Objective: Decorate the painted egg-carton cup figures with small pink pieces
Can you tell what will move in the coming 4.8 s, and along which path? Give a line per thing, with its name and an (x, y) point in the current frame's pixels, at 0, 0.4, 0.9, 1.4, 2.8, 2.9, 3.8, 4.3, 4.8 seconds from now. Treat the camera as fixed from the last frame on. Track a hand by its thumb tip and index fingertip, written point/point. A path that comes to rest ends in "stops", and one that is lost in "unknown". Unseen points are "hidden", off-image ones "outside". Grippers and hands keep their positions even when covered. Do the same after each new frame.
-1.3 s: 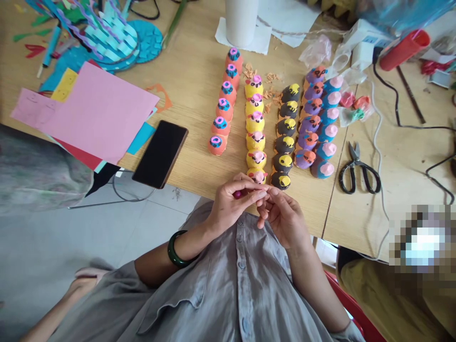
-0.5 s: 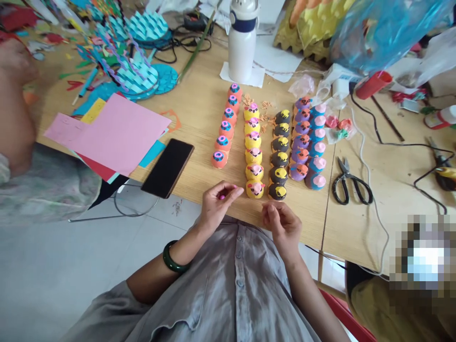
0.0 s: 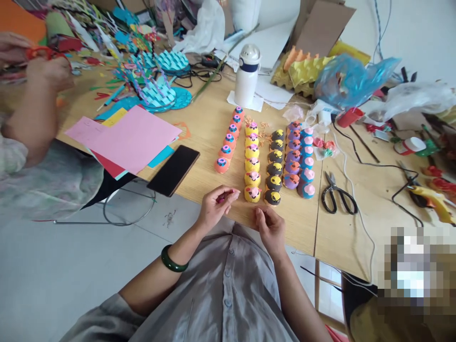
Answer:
magenta clay lump: (222, 199) (224, 189) (227, 176) hidden (254, 159) (255, 160) hidden hidden hidden
left hand: (238, 193)/(238, 195) (240, 197)/(242, 189) (248, 171)/(250, 175) (279, 152)/(285, 142) (272, 153)/(268, 164) (273, 154)/(268, 165) (274, 156)/(274, 157) stops
right hand: (256, 210)/(251, 215) (260, 209)/(254, 213) (250, 207)/(244, 208) unknown

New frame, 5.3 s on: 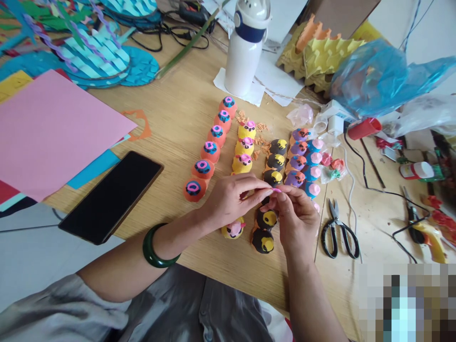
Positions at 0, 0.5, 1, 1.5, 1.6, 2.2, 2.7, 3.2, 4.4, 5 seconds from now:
left hand: (270, 191)/(271, 190) (270, 190)/(273, 188) (271, 190)/(271, 187) (272, 196)/(273, 187) (275, 198)/(274, 183) (270, 190)/(272, 188) (269, 190)/(270, 191) (265, 188)/(279, 179) (271, 195)/(273, 194) (272, 194)/(270, 200)

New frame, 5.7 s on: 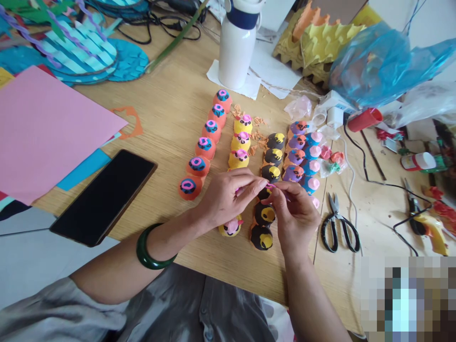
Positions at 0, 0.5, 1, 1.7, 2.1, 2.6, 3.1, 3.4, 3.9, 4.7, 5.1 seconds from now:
small pink clay piece: (269, 186) (270, 186) (269, 188) (273, 189) (267, 188) (272, 186) (270, 187) (269, 187) (252, 184) (238, 175) (238, 175)
left hand: (266, 183)/(266, 190) (267, 188)/(269, 183) (266, 184)/(270, 176) (268, 184)/(270, 178) (266, 183)/(267, 183) (269, 185)/(268, 189) (269, 184)/(265, 190) (267, 183)/(265, 185) (220, 128)/(237, 145) (221, 128)/(240, 147) (227, 131)/(241, 157)
right hand: (273, 189)/(274, 186) (271, 188)/(271, 187) (271, 188)/(272, 188) (265, 191)/(266, 193) (268, 189)/(268, 191) (273, 187)/(272, 191) (272, 188)/(271, 189) (267, 189)/(266, 190) (255, 181)/(255, 186) (243, 171)/(243, 175) (256, 181)/(239, 169)

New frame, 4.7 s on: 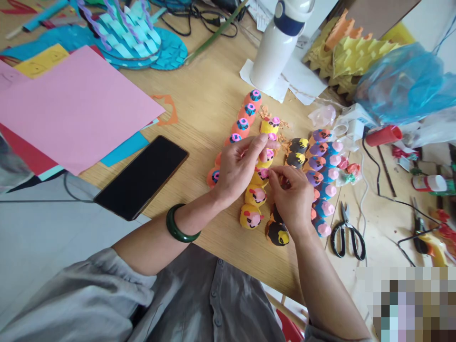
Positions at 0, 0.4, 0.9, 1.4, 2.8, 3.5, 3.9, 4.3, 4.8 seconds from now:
magenta clay lump: hidden hidden (282, 187) (320, 184) (309, 190) (311, 190) (310, 189) (308, 189) (305, 190)
left hand: (270, 129)/(279, 148) (276, 133)/(280, 157) (291, 197)/(320, 173) (337, 198)/(331, 184) (322, 195)/(322, 189) (319, 193)/(319, 188) (319, 193)/(318, 185) (320, 195)/(318, 191) (305, 168)/(308, 168)
right hand: (271, 171)/(268, 174) (282, 181)/(267, 169) (290, 198)/(293, 186) (310, 196)/(321, 188) (307, 201)/(313, 195) (309, 200)/(318, 188) (311, 199)/(316, 191) (309, 199)/(312, 193) (331, 195)/(323, 199)

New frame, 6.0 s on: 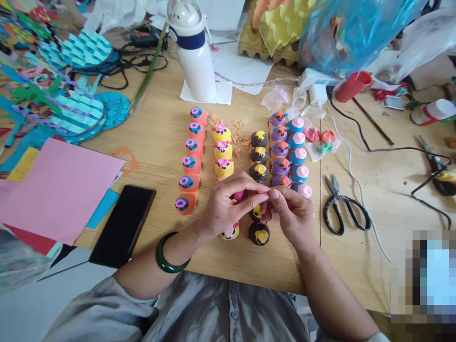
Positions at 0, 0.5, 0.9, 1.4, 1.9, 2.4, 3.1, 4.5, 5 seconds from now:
magenta clay lump: (239, 195) (238, 193) (239, 195) (237, 193) (241, 194) (239, 191) (232, 189) (231, 189) (235, 190)
left hand: (269, 196)/(272, 195) (269, 196)/(272, 187) (270, 199)/(273, 183) (267, 196)/(275, 181) (271, 201)/(276, 185) (271, 201)/(268, 191) (266, 190)/(261, 188) (261, 186)/(263, 186) (265, 192)/(267, 176)
right hand: (269, 191)/(264, 208) (268, 190)/(264, 196) (269, 188)/(263, 200) (270, 190)/(265, 207) (273, 187)/(266, 204) (270, 189)/(265, 203) (264, 191)/(262, 191) (266, 190)/(263, 185) (267, 186)/(264, 192)

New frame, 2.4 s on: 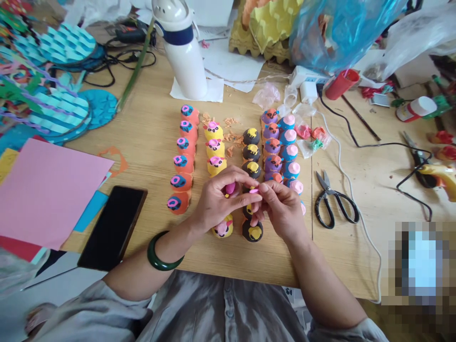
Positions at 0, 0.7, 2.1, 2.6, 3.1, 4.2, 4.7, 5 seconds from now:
small pink clay piece: (254, 191) (254, 185) (254, 181) (253, 183) (256, 181) (253, 180) (250, 179) (250, 178)
left hand: (262, 197)/(259, 187) (257, 187)/(253, 184) (252, 182)/(254, 183) (257, 188)/(258, 172) (254, 185)/(260, 179) (253, 183)/(255, 182) (252, 180)/(251, 182) (252, 180)/(251, 181)
right hand: (260, 185)/(256, 200) (255, 187)/(254, 187) (257, 186)/(255, 182) (258, 182)/(256, 188) (259, 182)/(257, 182) (260, 183)/(251, 188) stops

